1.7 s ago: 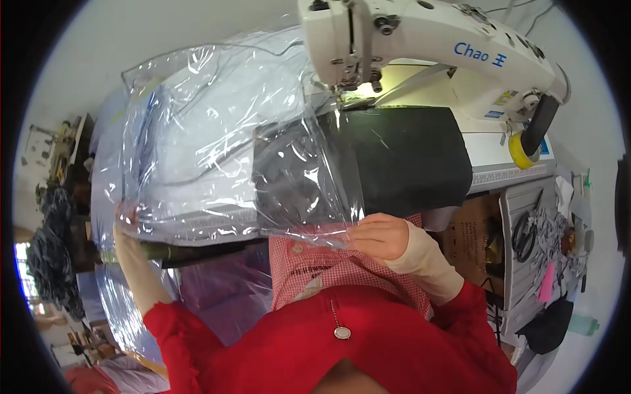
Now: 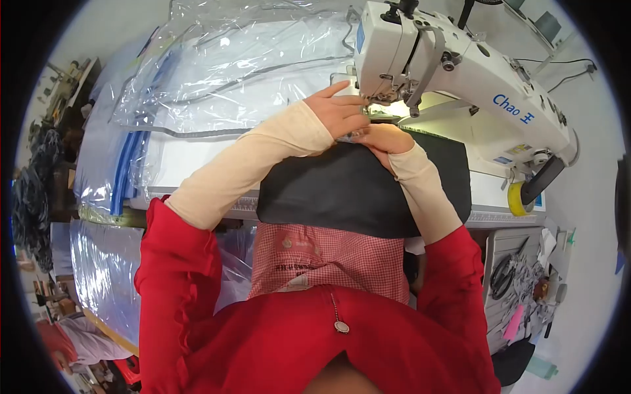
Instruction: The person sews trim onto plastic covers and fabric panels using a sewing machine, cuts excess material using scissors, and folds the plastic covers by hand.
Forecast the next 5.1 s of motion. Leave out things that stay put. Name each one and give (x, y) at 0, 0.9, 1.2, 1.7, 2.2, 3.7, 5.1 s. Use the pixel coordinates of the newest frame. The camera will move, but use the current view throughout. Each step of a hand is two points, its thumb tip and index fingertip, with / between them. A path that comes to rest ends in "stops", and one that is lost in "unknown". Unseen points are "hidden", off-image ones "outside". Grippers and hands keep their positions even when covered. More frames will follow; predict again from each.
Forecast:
clear plastic cover with gray trim: (242, 79) (250, 91) (244, 95) (232, 96) (228, 101) (236, 88) (243, 83)
black-handled scissors: (505, 274) (508, 266) (506, 265) (435, 253) (376, 209) (506, 270) (506, 270)
left hand: (336, 138)/(365, 122) (364, 174)/(368, 151) (367, 172)/(369, 150) (362, 167)/(365, 153) (356, 164)/(363, 154) (360, 165)/(366, 152) (366, 164)/(364, 142)
right hand: (361, 144)/(354, 133) (504, 272)/(516, 275) (497, 276)/(509, 273) (448, 255)/(421, 262) (383, 193)/(371, 226) (461, 185)/(469, 171) (418, 174)/(419, 167)

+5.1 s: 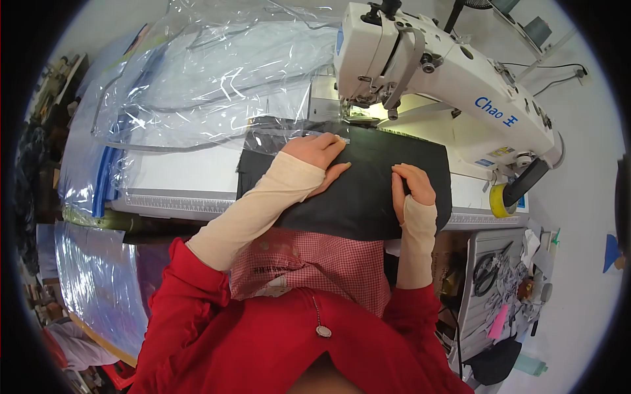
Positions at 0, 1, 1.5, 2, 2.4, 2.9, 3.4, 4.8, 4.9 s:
clear plastic cover with gray trim: (222, 84) (214, 87) (215, 67) (213, 72) (134, 40) (152, 282) (191, 211) (217, 179) (220, 174)
left hand: (343, 166)/(342, 144) (347, 152)/(345, 130) (289, 17)/outside outside unknown
right hand: (397, 176)/(398, 169) (397, 174)/(398, 167) (396, 178)/(396, 171) (399, 177)/(399, 169) (325, 190)/(378, 109) (246, 358)/(215, 355) (308, 303)/(296, 285) (335, 288)/(312, 258) (307, 313)/(300, 264)

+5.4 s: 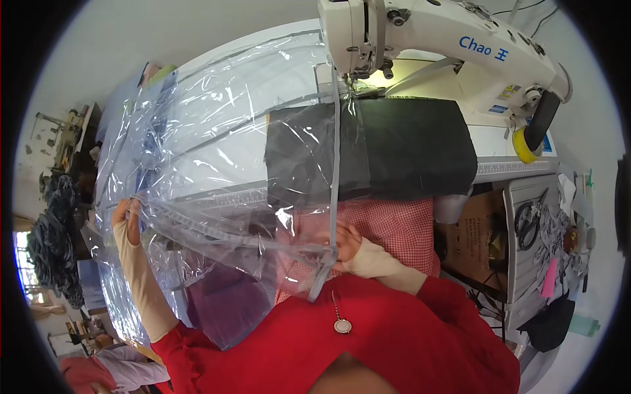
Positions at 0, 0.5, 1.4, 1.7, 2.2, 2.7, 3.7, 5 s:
clear plastic cover with gray trim: (227, 172) (233, 185) (240, 170) (240, 139) (237, 100) (225, 108) (236, 117) (212, 122)
black-handled scissors: (529, 222) (529, 222) (529, 222) (529, 222) (529, 222) (529, 222) (529, 222) (381, 209)
left hand: (135, 203)/(138, 202) (133, 206)/(131, 207) (127, 191)/(125, 193) (115, 159)/(112, 158) (142, 87)/(136, 73) (341, 137)/(348, 115) (351, 135)/(351, 134) (336, 125)/(330, 109)
right hand: (327, 267)/(314, 246) (348, 277)/(333, 269) (382, 276)/(374, 269) (382, 235)/(375, 226) (356, 149)/(356, 143) (356, 151)/(355, 131) (474, 164)/(473, 160) (367, 235)/(372, 223)

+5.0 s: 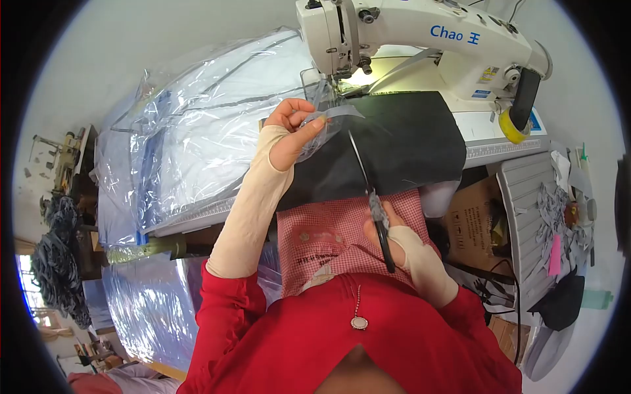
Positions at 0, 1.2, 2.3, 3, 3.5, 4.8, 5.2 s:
clear plastic cover with gray trim: (207, 128) (217, 135) (218, 128) (218, 130) (220, 124) (219, 112) (217, 112)
black-handled scissors: (375, 202) (451, 187) (518, 203) stops
gray trim scrap: hidden (349, 111) (368, 115) hidden hidden hidden hidden
left hand: (321, 122)/(314, 108) (342, 166)/(334, 142) (326, 181)/(341, 166) (324, 185)/(337, 172) (331, 183)/(345, 173) (329, 124)/(338, 109) (332, 120)/(337, 105)
right hand: (364, 229)/(368, 217) (452, 188)/(440, 190) (389, 115)/(385, 109) (432, 112)/(430, 109) (399, 119)/(395, 110) (386, 129)/(383, 121) (386, 128)/(380, 120)

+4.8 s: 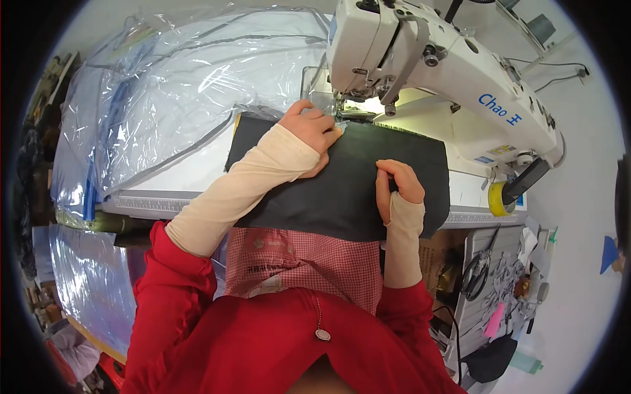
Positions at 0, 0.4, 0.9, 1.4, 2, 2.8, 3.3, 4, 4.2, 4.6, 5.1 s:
clear plastic cover with gray trim: (197, 94) (195, 92) (195, 89) (196, 78) (194, 87) (179, 99) (182, 90) (184, 102) (183, 102) (174, 103) (171, 107)
black-handled scissors: (478, 274) (478, 274) (478, 274) (478, 274) (478, 274) (478, 274) (478, 274) (478, 265) (478, 261) (432, 261) (329, 194)
left hand: (320, 145)/(337, 132) (325, 142)/(337, 126) (343, 149)/(340, 123) (351, 145)/(344, 130) (347, 144)/(343, 133) (300, 111)/(304, 96) (278, 103)/(282, 89) (315, 111)/(323, 104) (304, 124)/(302, 116) stops
right hand: (381, 173)/(382, 165) (381, 171)/(379, 163) (381, 172)/(381, 164) (382, 172)/(382, 164) (382, 173)/(382, 165) (382, 179)/(381, 172) (404, 224)/(404, 217) (483, 272)/(493, 273) (471, 276)/(481, 271) (431, 259)/(415, 265) (338, 170)/(312, 217)

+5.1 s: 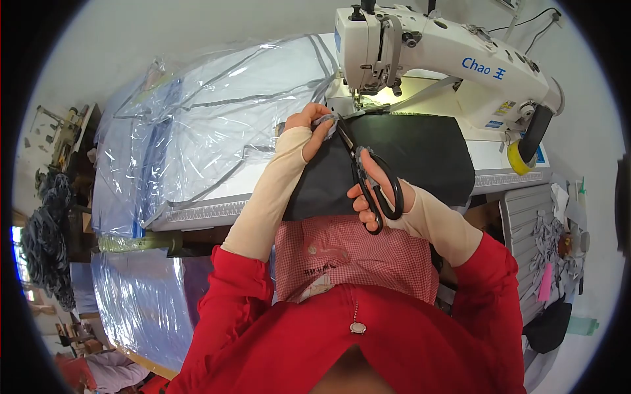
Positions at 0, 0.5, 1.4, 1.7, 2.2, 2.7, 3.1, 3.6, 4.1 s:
clear plastic cover with gray trim: (217, 123) (218, 120) (216, 140) (212, 144) (212, 148) (217, 159) (211, 158) (213, 159) (204, 153)
black-handled scissors: (365, 175) (363, 166) (373, 234) (367, 237) (367, 240) (367, 241) (364, 240) (355, 234) (299, 230)
left hand: (330, 123)/(326, 116) (331, 127)/(329, 120) (287, 169)/(289, 148) (265, 161)/(279, 160) (270, 171)/(267, 145) (284, 216)/(293, 191) (268, 193)/(275, 166) (241, 171)/(232, 153) (217, 144)/(229, 138)
right hand: (367, 147)/(354, 196) (362, 138)/(363, 185) (377, 241)/(375, 267) (370, 243)/(372, 268) (369, 248)/(380, 276) (361, 253)/(374, 273) (359, 252)/(370, 271) (355, 257)/(357, 270) (333, 240)/(296, 273)

